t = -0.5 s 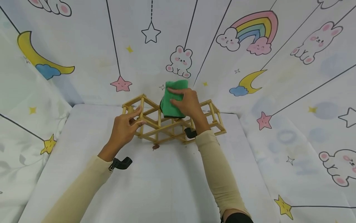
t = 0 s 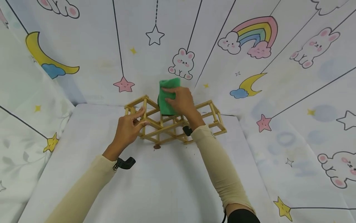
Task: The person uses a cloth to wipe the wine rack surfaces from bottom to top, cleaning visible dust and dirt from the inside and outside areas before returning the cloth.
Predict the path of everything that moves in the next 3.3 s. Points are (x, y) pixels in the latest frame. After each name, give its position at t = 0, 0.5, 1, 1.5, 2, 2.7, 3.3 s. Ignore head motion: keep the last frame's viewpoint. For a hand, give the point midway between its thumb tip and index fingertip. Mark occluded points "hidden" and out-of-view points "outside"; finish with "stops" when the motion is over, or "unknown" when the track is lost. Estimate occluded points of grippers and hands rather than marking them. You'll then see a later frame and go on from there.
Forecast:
green cloth with black trim: (169, 97) (173, 94) (166, 97) (167, 105) (164, 103) (159, 121) (165, 107)
right hand: (165, 95) (167, 93) (163, 92) (162, 105) (161, 105) (156, 118) (159, 103)

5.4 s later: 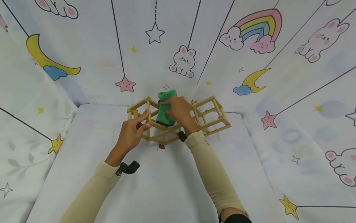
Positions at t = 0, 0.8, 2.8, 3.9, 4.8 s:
green cloth with black trim: hidden (149, 102) (127, 97) (127, 109) (128, 113)
left hand: (150, 118) (130, 129) (130, 131) stops

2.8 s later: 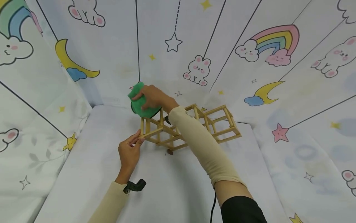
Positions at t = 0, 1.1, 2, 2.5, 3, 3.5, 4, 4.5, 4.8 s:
green cloth with black trim: (142, 101) (142, 112) (143, 116) (181, 99) (233, 123) (233, 136) (235, 122) (232, 138) (233, 138)
wooden lattice wine rack: (187, 128) (188, 128) (189, 128) (187, 127) (188, 125) (189, 129) (192, 129) (193, 137) (191, 137)
left hand: (143, 133) (142, 135) (142, 136) (143, 134) (144, 131) (140, 119) (159, 116) (157, 105) (180, 129)
right hand: (137, 100) (141, 113) (140, 118) (179, 93) (233, 116) (235, 128) (237, 114) (232, 133) (233, 132)

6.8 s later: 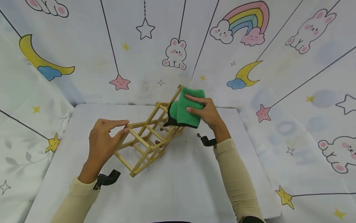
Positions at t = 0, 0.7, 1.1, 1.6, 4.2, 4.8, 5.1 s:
green cloth with black trim: (186, 108) (203, 105) (209, 109) (220, 130) (195, 142) (190, 131) (188, 134)
wooden lattice wine rack: (151, 134) (156, 122) (160, 118) stops
left hand: (129, 127) (139, 134) (129, 114) (129, 112) stops
right hand: (187, 102) (202, 99) (211, 103) (218, 125) (199, 134) (192, 124) (190, 123)

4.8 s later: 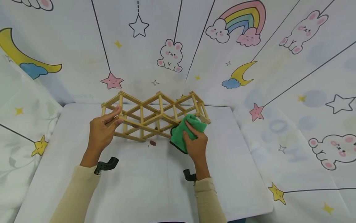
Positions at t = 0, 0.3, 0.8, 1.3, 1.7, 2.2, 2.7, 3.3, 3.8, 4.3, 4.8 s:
green cloth with black trim: (186, 133) (183, 135) (181, 129) (176, 128) (179, 133) (174, 134) (150, 138) (148, 132) (144, 136) (144, 139) (144, 141)
right hand: (187, 125) (186, 124) (179, 123) (173, 125) (176, 126) (171, 129) (153, 130) (147, 129) (144, 133) unknown

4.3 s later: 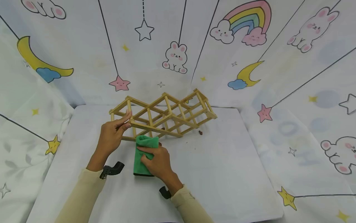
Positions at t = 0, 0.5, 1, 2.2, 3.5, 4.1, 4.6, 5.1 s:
green cloth with black trim: (149, 139) (150, 142) (133, 143) (138, 154) (147, 149) (167, 143) (181, 138) (172, 142)

